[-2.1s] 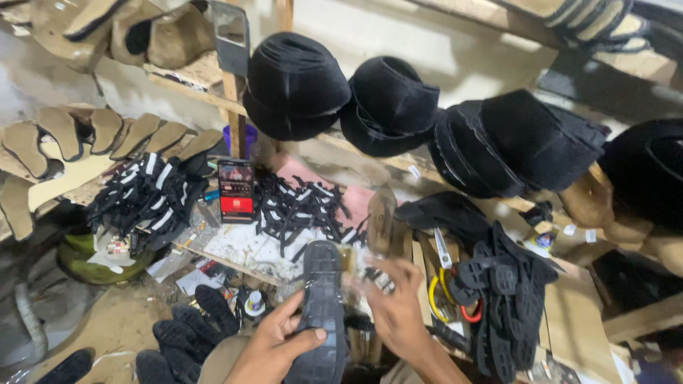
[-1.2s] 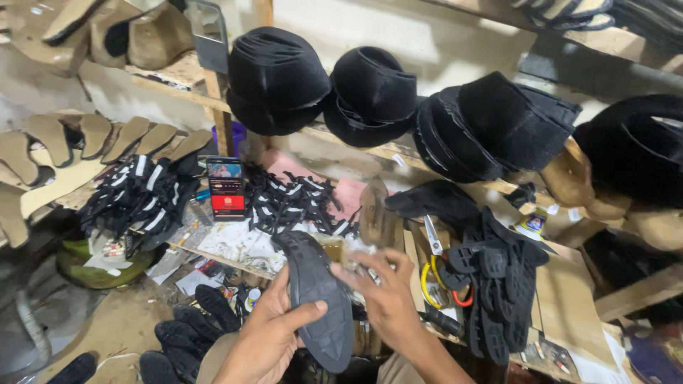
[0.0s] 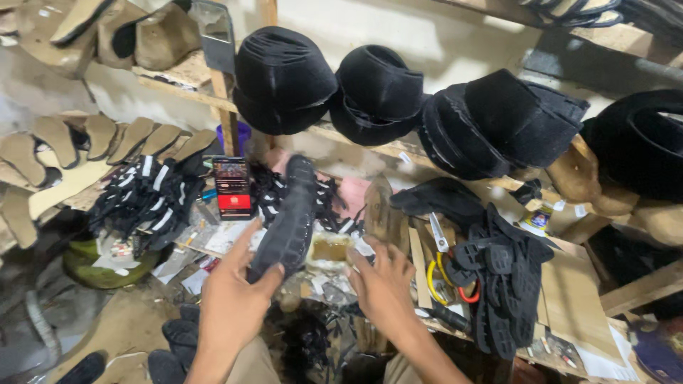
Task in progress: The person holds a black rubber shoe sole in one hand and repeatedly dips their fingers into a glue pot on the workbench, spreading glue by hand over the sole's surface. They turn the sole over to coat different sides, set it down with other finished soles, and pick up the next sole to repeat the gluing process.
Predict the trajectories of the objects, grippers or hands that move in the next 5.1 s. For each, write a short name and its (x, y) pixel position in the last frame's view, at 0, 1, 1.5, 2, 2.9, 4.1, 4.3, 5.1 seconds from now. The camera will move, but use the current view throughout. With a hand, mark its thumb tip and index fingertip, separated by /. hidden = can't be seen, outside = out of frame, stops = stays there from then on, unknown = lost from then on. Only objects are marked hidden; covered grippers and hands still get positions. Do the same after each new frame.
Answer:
black rubber shoe sole: (288, 226) (333, 280) (315, 301) (311, 300) (323, 313) (283, 315) (296, 313) (263, 297)
left hand: (279, 270)/(259, 224) (334, 272)/(341, 256) (316, 298)/(322, 266) (310, 306)/(309, 260) (321, 328)/(310, 271) (236, 301)/(284, 277) (247, 285)/(299, 266) (196, 280)/(261, 249)
right hand: (348, 276)/(349, 252) (354, 295)/(374, 236) (377, 295)/(347, 284) (361, 316)/(325, 322) (368, 287)/(331, 269) (340, 269)/(342, 265) (334, 310)/(311, 280) (318, 321)/(252, 334)

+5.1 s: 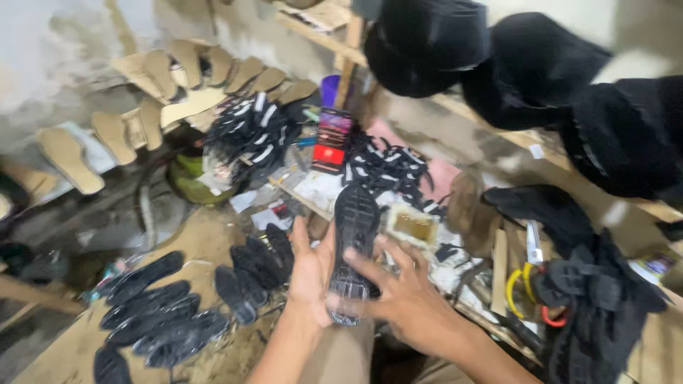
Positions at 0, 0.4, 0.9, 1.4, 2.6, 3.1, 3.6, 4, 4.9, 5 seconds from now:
black rubber shoe sole: (353, 254) (260, 258) outside hidden hidden hidden hidden hidden hidden hidden
black rubber shoe sole: hidden hidden hidden hidden (597, 291) (404, 298) (377, 271) (379, 270) (411, 250) (421, 265)
left hand: (299, 220)/(360, 208) (191, 242)/(249, 226) (22, 371)/(62, 359) (186, 261)/(170, 256) (564, 314)/(559, 291) (402, 324)/(402, 287) (371, 307)/(374, 264) (378, 279)/(383, 258) (411, 257)/(419, 241) (421, 270)/(424, 244)
right hand: (396, 292)/(337, 284) (335, 309)/(274, 313) (392, 294)/(378, 257) (508, 307)/(532, 268) (589, 275)/(656, 274) (448, 281)/(475, 240) (417, 234)/(418, 227) (430, 243)/(431, 244) (454, 300)/(441, 286) (456, 298)/(446, 273)

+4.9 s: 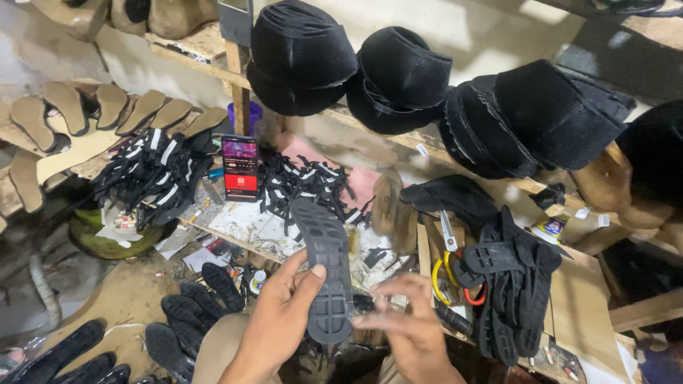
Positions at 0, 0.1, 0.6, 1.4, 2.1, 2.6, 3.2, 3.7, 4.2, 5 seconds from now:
black rubber shoe sole: (326, 267) (337, 280) (290, 245) (334, 318) (296, 305) (333, 316) (297, 312) (302, 296) (341, 301) (334, 285)
left hand: (325, 274)/(334, 256) (335, 286)/(338, 258) (333, 282)/(289, 241) (335, 287)/(325, 253) (295, 314)/(290, 276) (326, 324)/(329, 280) (299, 308)/(297, 275) (305, 314)/(303, 270) (338, 312)/(343, 269) (339, 303)/(337, 254)
right hand: (374, 308)/(355, 298) (378, 305)/(359, 282) (377, 335)/(351, 308) (383, 297)/(372, 255) (343, 247)/(346, 245) (376, 294)/(338, 277) (356, 293)/(323, 277) (352, 256)/(347, 243) (383, 291)/(357, 274) (382, 295)/(356, 276)

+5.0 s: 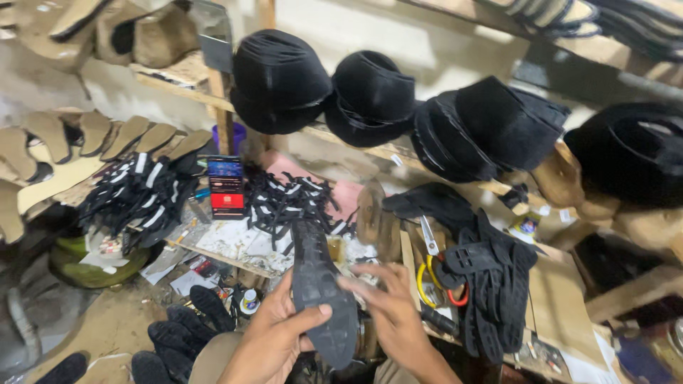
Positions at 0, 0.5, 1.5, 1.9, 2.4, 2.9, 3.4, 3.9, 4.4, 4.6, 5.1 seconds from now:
black rubber shoe sole: (320, 293) (310, 280) (272, 265) (274, 265) (331, 305) (303, 319) (311, 317) (326, 315) (297, 319) (303, 327) (323, 318)
left hand: (326, 310)/(323, 263) (324, 300)/(309, 252) (307, 279)/(269, 259) (308, 278)/(273, 253) (330, 273)/(314, 238) (301, 316)/(293, 293) (310, 324)/(305, 282) (323, 316)/(318, 275) (299, 316)/(292, 288) (306, 336)/(296, 300) (325, 340)/(314, 285)
right hand: (368, 301)/(341, 283) (383, 311)/(351, 289) (353, 323)/(333, 293) (349, 333)/(332, 304) (365, 295)/(396, 241) (328, 277)/(330, 247) (350, 286)/(337, 269) (373, 297)/(339, 282) (344, 281)/(332, 261) (327, 267)/(325, 254) (364, 307)/(323, 293)

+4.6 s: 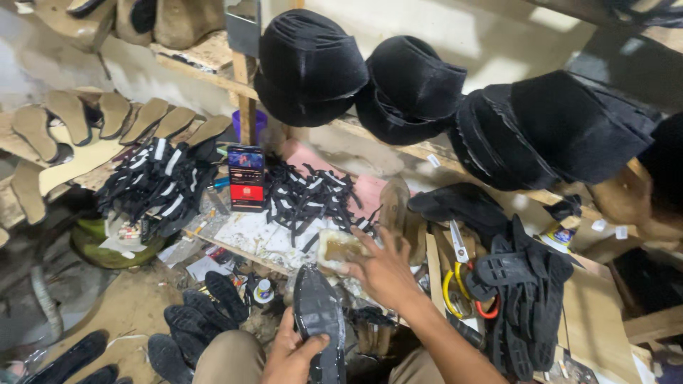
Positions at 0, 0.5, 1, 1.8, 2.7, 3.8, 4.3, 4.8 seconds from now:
black rubber shoe sole: (320, 329) (343, 322) (360, 331) (335, 319) (349, 306) (131, 358) hidden hidden
left hand: (323, 338)/(314, 300) (344, 346)/(334, 287) (355, 355)/(348, 294) (291, 281)/(335, 281) (299, 302)/(339, 283) (113, 336)/(131, 333) (129, 332)/(135, 334) (299, 295)/(294, 283)
right hand: (348, 269)/(347, 254) (389, 316)/(346, 301) (405, 309)/(357, 291) (383, 324)/(338, 305) (354, 359)/(339, 344) (400, 325)/(411, 277) (448, 346)/(470, 302) (491, 274)/(539, 244)

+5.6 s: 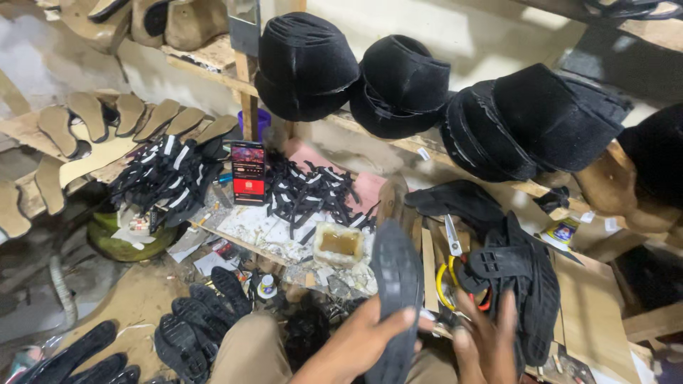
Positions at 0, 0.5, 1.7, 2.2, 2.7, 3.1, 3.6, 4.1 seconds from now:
black rubber shoe sole: (396, 299) (302, 302) (339, 303) (318, 276) (289, 259) (337, 295) (304, 297) (313, 305)
left hand: (409, 313)/(415, 306) (303, 339)/(301, 295) (334, 293)/(339, 275) (324, 280)/(311, 253) (325, 283)/(283, 247) (340, 279)/(322, 234) (307, 307)/(291, 268) (313, 316)/(309, 272)
right hand: (458, 323)/(480, 297) (341, 263)/(342, 241) (382, 311)/(358, 288) (379, 332)/(352, 317) (362, 345)/(338, 319) (367, 307)/(410, 256) (342, 282)/(349, 244) (354, 265)/(351, 253)

